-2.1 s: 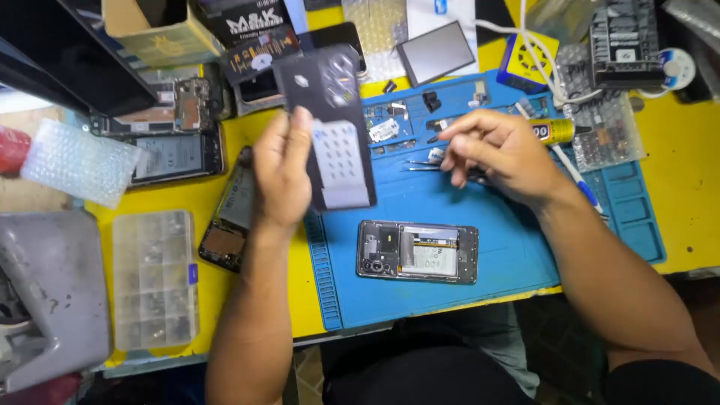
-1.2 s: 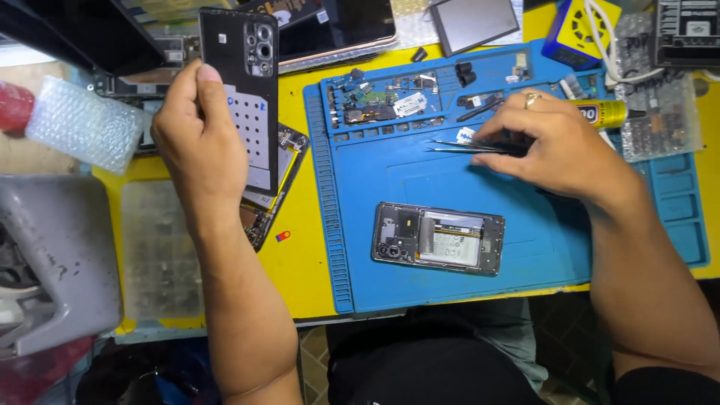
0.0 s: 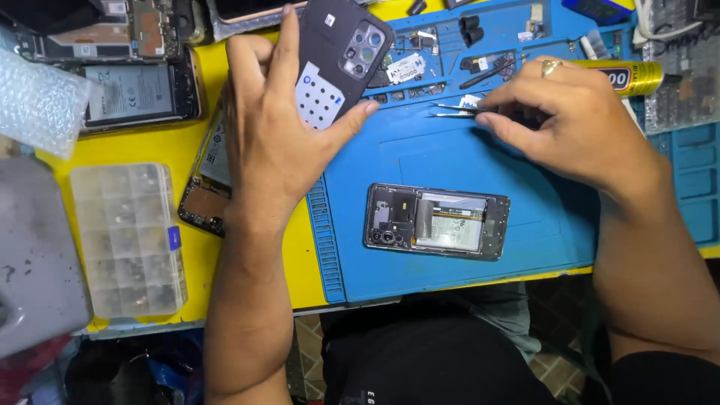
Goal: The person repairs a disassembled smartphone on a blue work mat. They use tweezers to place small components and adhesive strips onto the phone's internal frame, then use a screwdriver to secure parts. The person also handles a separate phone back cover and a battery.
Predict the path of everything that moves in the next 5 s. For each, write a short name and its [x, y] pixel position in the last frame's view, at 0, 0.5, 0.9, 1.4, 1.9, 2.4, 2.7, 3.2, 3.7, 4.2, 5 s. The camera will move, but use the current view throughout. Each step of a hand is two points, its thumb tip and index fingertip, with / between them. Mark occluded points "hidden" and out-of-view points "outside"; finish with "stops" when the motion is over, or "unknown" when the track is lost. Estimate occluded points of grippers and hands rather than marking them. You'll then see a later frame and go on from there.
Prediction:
dark phone back cover with white sticker: [330, 79] [352, 89] [354, 93] [361, 96] [359, 104] [360, 107] [360, 106] [357, 107] [351, 108] [358, 110] [360, 115]
left hand: [372, 109]/[285, 4] [389, 123]/[318, 24] [391, 125]/[322, 29] [395, 134]/[329, 35] [396, 137]/[340, 36] [397, 141]/[346, 38] [396, 142]/[342, 40] [393, 141]/[337, 40] [388, 144]/[336, 41] [395, 146]/[343, 44] [406, 130]/[347, 51]
right hand: [481, 117]/[484, 110] [483, 105]/[488, 102] [481, 106]/[488, 104] [476, 114]/[484, 111] [495, 212]/[466, 214] [492, 211]/[467, 216] [491, 210]/[468, 215] [494, 199]/[478, 203] [530, 206]/[505, 209] [525, 258]/[496, 247] [508, 252]/[510, 236]

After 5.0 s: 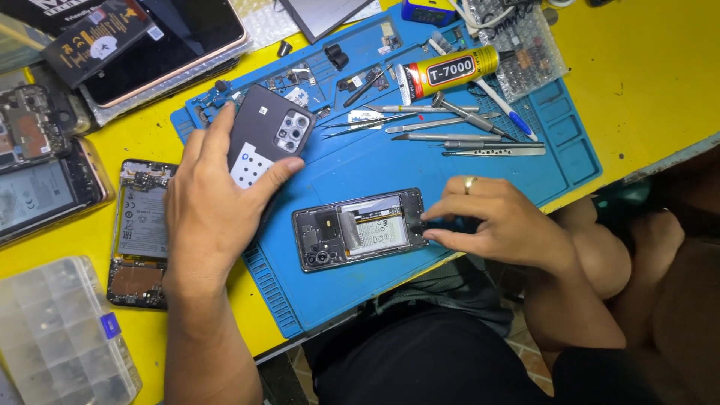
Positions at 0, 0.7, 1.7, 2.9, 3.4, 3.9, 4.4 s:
dark phone back cover with white sticker: [259, 155] [259, 156] [276, 180] [307, 205] [306, 187] stops
opened black smartphone with exposed battery and flex cable: [360, 230] [364, 231] [374, 232] [412, 242] [378, 253] stops
curved metal tweezers with perforated handle: [371, 121] [371, 121] [371, 121] [371, 121] [383, 129] [377, 106] [340, 78]
left hand: [296, 157]/[226, 104] [251, 146]/[218, 104] [267, 157]/[271, 133] [331, 242]/[329, 170] [336, 169]/[328, 142] [338, 103]/[323, 105] [310, 127]/[304, 114]
right hand: [428, 237]/[424, 222] [396, 260]/[373, 190] [405, 266]/[385, 200] [441, 227]/[410, 214] [398, 258]/[371, 217] [404, 284]/[364, 219] [397, 279]/[372, 221]

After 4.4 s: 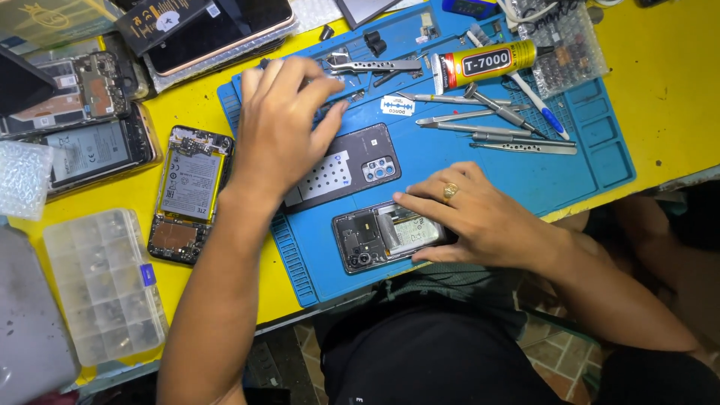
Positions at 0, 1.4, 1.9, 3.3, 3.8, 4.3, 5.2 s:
opened black smartphone with exposed battery and flex cable: [397, 233] [402, 222] [395, 225] [384, 228] [389, 231] [378, 234] [386, 233]
gray precision screwdriver with round cap: [503, 113] [503, 113] [499, 103] [383, 210] [374, 214] [367, 217] [382, 218]
left hand: [345, 105]/[340, 91] [337, 232]/[345, 228] [305, 158]/[313, 156] [346, 212]/[350, 206] [346, 214]/[350, 208] [371, 224]/[368, 215] [382, 225]/[372, 204]
right hand: [413, 261]/[395, 199] [466, 237]/[456, 224] [493, 107]/[499, 98] [389, 207]/[362, 204] [386, 201]/[348, 210] [366, 242]/[343, 210] [375, 228]/[355, 238]

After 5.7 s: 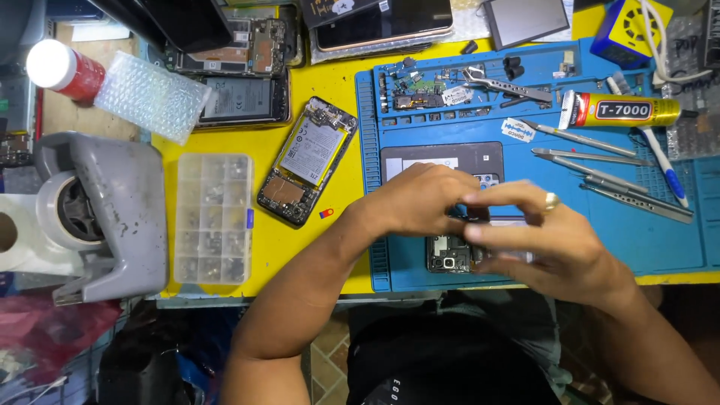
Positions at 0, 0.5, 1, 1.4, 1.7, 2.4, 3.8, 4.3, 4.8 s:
gray precision screwdriver with round cap: [495, 227] [496, 223] [502, 227] [566, 190] [525, 225] [510, 244] [500, 253] stops
left hand: [471, 231]/[466, 213] [466, 232]/[468, 215] [454, 218]/[446, 219] [468, 206]/[458, 194] [429, 169]/[417, 171] [441, 177]/[428, 178] [457, 229]/[457, 209] stops
right hand: [479, 268]/[473, 233] [497, 247]/[492, 207] [538, 234]/[539, 216] [544, 203]/[584, 165] [511, 241]/[554, 205] [502, 255]/[530, 233] [490, 273]/[480, 263] [492, 271]/[481, 262] [499, 264]/[487, 254]

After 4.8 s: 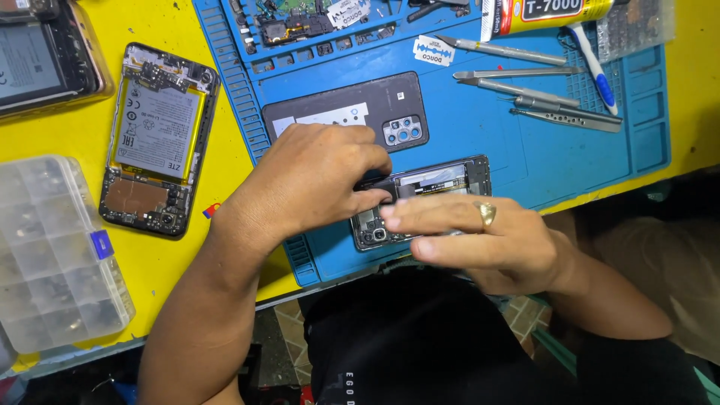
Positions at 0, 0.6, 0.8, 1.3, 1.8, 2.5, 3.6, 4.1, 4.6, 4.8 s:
opened black smartphone with exposed battery and flex cable: [422, 202] [423, 209] [421, 211] [428, 223] [428, 223] [428, 223] [425, 225] [449, 216] [439, 205] [439, 201]
gray precision screwdriver with round cap: [433, 233] [437, 235] [436, 238] [447, 246] [457, 258] [449, 243] [440, 250] [470, 239] [463, 241] [472, 243]
left hand: [381, 198]/[378, 174] [388, 209]/[382, 199] [390, 221]/[388, 210] outside outside outside [393, 189]/[389, 180] [401, 190]/[392, 185] [394, 215]/[391, 213] [394, 207]/[398, 214]
right hand: [437, 248]/[419, 245] [457, 233]/[425, 230] [443, 239]/[425, 254] [437, 288]/[441, 267] [443, 298]/[444, 283] [438, 275]/[445, 261] [436, 292]/[440, 256] [464, 258]/[447, 240] [451, 253]/[444, 234] [475, 258]/[452, 264]

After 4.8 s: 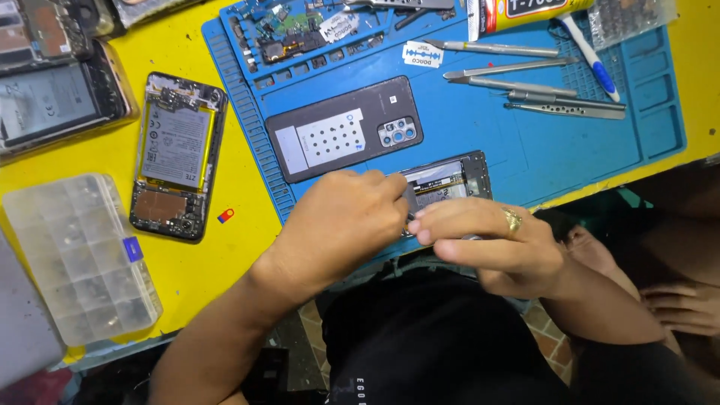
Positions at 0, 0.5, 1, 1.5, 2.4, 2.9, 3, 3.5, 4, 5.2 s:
opened black smartphone with exposed battery and flex cable: [422, 197] [414, 199] [398, 198] [391, 195] [393, 196] [369, 221] [368, 223] [376, 223] [377, 231] [403, 202]
gray precision screwdriver with round cap: [452, 234] [469, 249] [414, 192] [382, 180] [367, 199] [349, 200] [360, 209] [372, 205] [370, 205] [412, 200]
left hand: [389, 207]/[392, 213] [407, 210]/[398, 227] [333, 175]/[338, 175] [344, 196]/[356, 187] [346, 196]/[353, 185] [353, 202]/[346, 190] [359, 214]/[366, 184] [378, 224]/[362, 184] [362, 209]/[375, 193] [353, 182]/[347, 191]
right hand: [457, 249]/[432, 254] [478, 251]/[498, 244] [438, 198]/[451, 169] [405, 184]/[398, 154] [349, 221]/[341, 217] [378, 201]/[339, 179] [371, 261]/[343, 204] [362, 222]/[352, 213] [376, 228]/[342, 186] [426, 196]/[417, 183]

